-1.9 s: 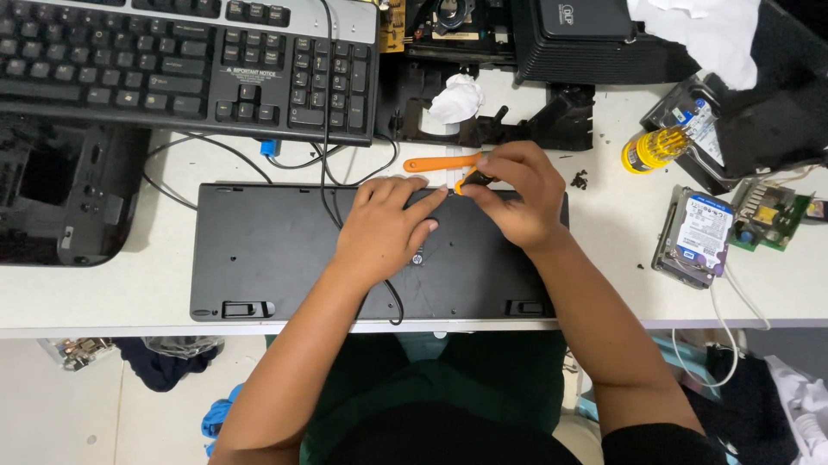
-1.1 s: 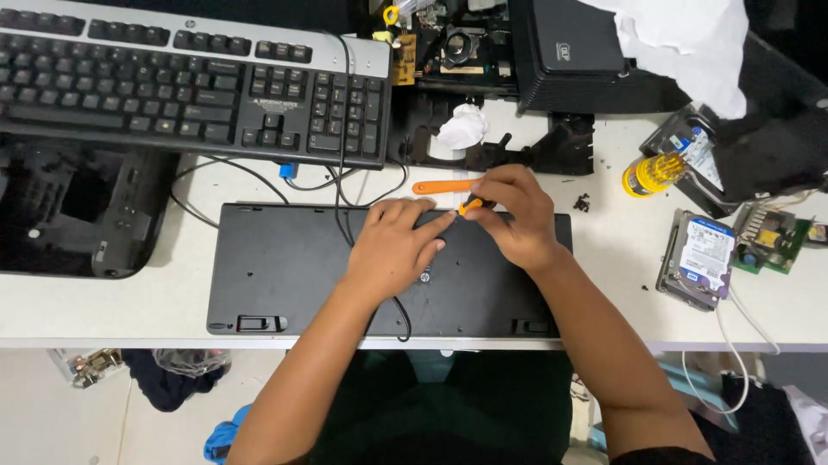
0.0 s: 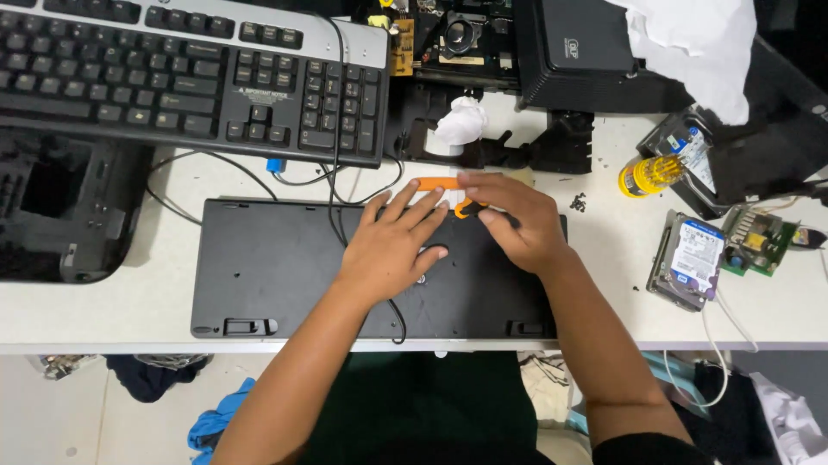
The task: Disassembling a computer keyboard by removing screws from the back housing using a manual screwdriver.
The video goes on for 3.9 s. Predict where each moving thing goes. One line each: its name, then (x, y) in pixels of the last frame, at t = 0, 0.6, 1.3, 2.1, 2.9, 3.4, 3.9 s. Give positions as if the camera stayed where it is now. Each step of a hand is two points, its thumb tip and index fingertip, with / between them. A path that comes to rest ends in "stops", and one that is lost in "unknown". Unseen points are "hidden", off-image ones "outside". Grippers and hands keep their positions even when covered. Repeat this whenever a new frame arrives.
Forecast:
orange and black screwdriver: (470, 207) (474, 211) (471, 216) (477, 215) (469, 217) (563, 184) (620, 166)
right hand: (477, 208)/(464, 191) (460, 221)/(469, 196) (465, 228)/(471, 204) (464, 223)/(473, 201) (460, 225)/(463, 198) (587, 189)/(605, 157) (632, 162)/(645, 148)

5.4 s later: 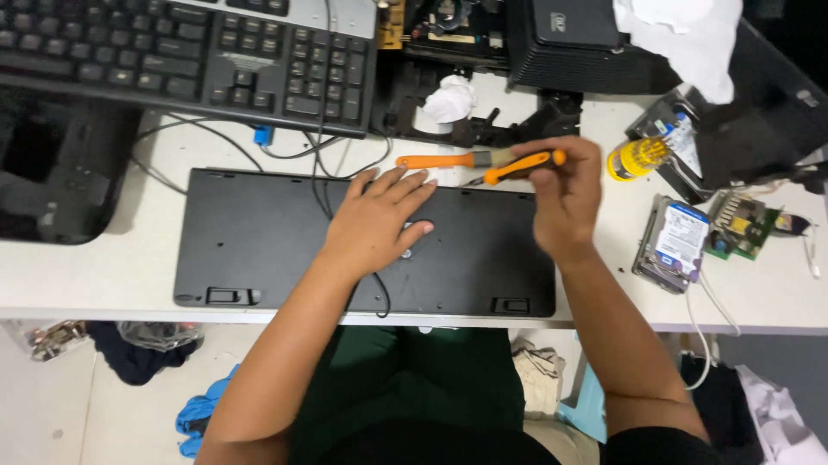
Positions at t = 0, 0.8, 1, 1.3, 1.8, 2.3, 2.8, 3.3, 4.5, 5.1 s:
orange and black screwdriver: (520, 167) (475, 196) (476, 196) (476, 199) (477, 206) (477, 208) (481, 205) (472, 213) (475, 208) (479, 205)
small metal screwdriver bit: (467, 185) (440, 234) stops
left hand: (428, 228)/(431, 189) (429, 226)/(430, 187) (430, 226)/(431, 188) (429, 225)/(431, 187) (429, 226)/(432, 186) (433, 255)/(433, 243) stops
right hand: (542, 171)/(550, 142) (504, 182)/(487, 164) (504, 180)/(487, 164) (502, 184)/(484, 168) (501, 198)/(486, 180) (495, 200)/(484, 181) (506, 201)/(493, 179) (490, 208)/(479, 187) (498, 205)/(486, 182) (501, 202)/(489, 176)

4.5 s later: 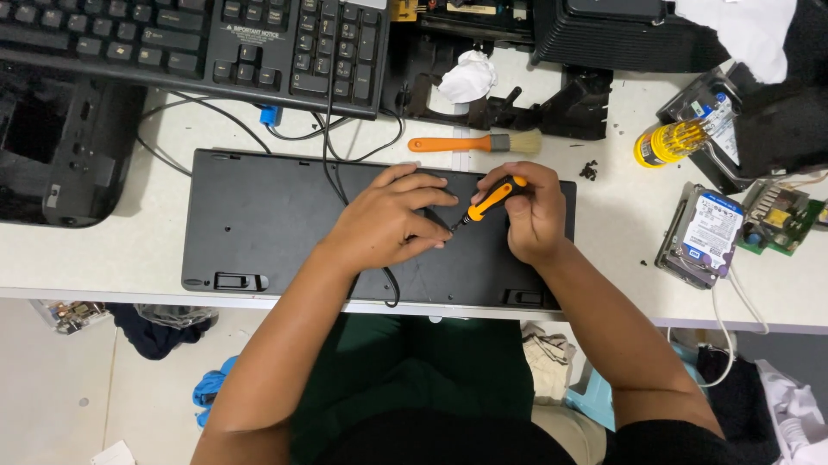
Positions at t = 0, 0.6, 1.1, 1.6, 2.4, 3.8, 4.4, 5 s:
orange and black screwdriver: (493, 198) (497, 195) (481, 208) (468, 225) (469, 222) (471, 226) (465, 217) (469, 219)
left hand: (447, 245)/(447, 239) (448, 245)/(451, 236) (447, 243)/(451, 236) (448, 244)/(449, 237) (448, 239)/(447, 235) (448, 235)/(448, 231) (445, 237)/(446, 231) (446, 237)/(447, 218)
right hand: (517, 195)/(505, 169) (521, 192)/(509, 164) (493, 214)/(486, 180) (456, 234)/(459, 204) (490, 224)/(464, 207) (468, 241)/(473, 215) (466, 218)/(458, 191) (465, 223)/(467, 191)

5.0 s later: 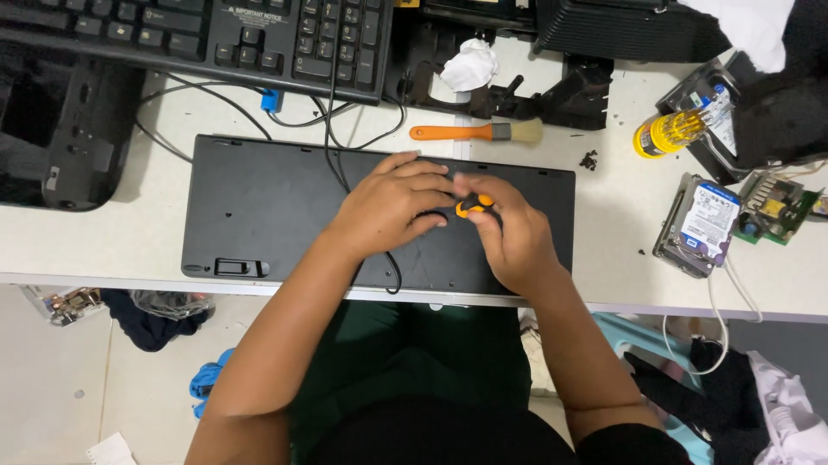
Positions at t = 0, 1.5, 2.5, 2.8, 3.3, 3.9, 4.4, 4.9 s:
orange and black screwdriver: (472, 204) (473, 210) (619, 168) (649, 122) (636, 122) (630, 124) (639, 156) (511, 242)
small metal screwdriver bit: hidden hidden (541, 177) (602, 148) (599, 147) (599, 149) (578, 167) (461, 273)
right hand: (468, 208)/(470, 177) (470, 207)/(473, 182) (626, 162)/(684, 139) (643, 123)/(676, 86) (634, 122)/(656, 92) (624, 128)/(653, 94) (624, 164)/(695, 118) (518, 249)/(543, 200)

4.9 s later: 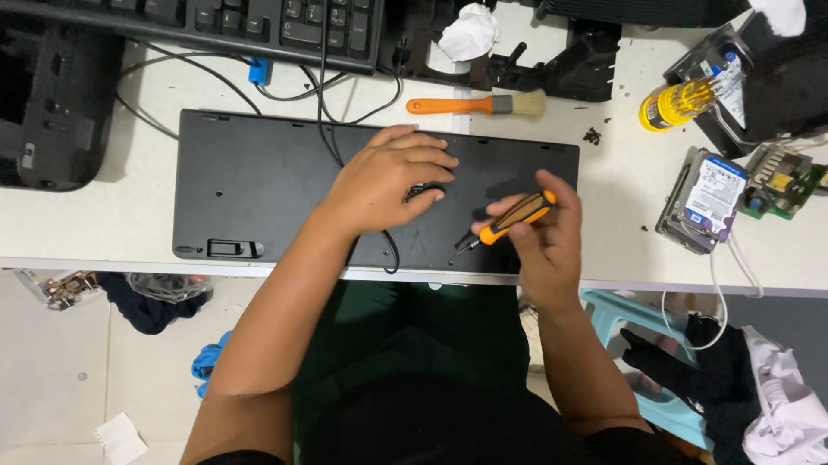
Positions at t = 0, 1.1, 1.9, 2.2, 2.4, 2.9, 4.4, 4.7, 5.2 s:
orange and black screwdriver: (512, 218) (501, 232) (494, 241) (464, 269) (477, 254) (472, 274) (474, 273) (583, 248) (662, 133)
left hand: (441, 194)/(449, 181) (443, 229)/(458, 207) (447, 273)/(445, 272) (448, 271)/(444, 269) (454, 271)/(453, 236) (464, 276)/(471, 271) (466, 275)/(464, 270) (459, 281)/(479, 236) (455, 257)/(480, 243)
right hand: (520, 225)/(546, 174) (506, 239)/(523, 191) (492, 251)/(506, 208) (446, 281)/(452, 256) (447, 261)/(463, 244) (483, 277)/(464, 259) (465, 289)/(451, 254) (601, 263)/(601, 226) (691, 136)/(704, 114)

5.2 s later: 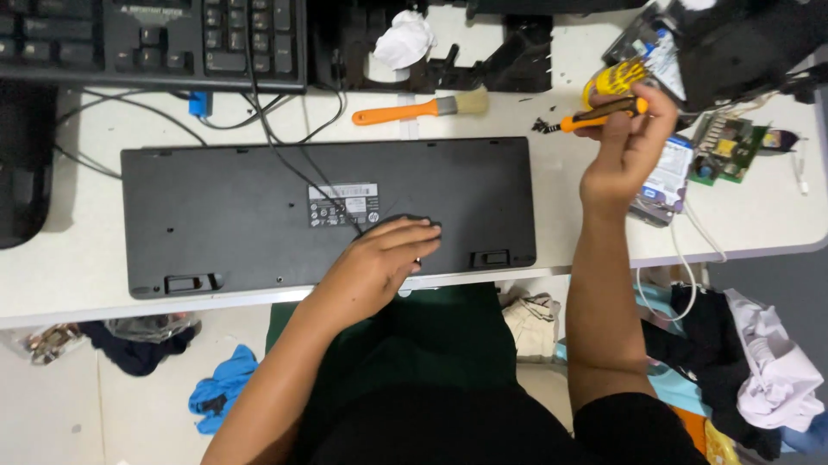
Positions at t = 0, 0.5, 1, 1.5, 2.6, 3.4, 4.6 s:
orange and black screwdriver: (599, 115) (483, 221) (487, 223) (471, 231) (479, 222) (614, 103) (484, 205)
small metal screwdriver bit: (418, 262) (423, 252) (429, 242) (413, 237) (423, 222) (564, 99) (416, 224)
left hand: (417, 262)/(440, 245) (424, 259)/(422, 243) (428, 241)/(420, 239) (420, 237)/(414, 233) (430, 225)/(422, 215) (412, 224)/(403, 177) (406, 232)/(411, 214)
right hand: (625, 115)/(634, 92) (501, 220)/(507, 196) (514, 222)/(511, 197) (488, 238)/(498, 214) (509, 230)/(501, 208) (619, 106)/(637, 96) (507, 208)/(515, 177)

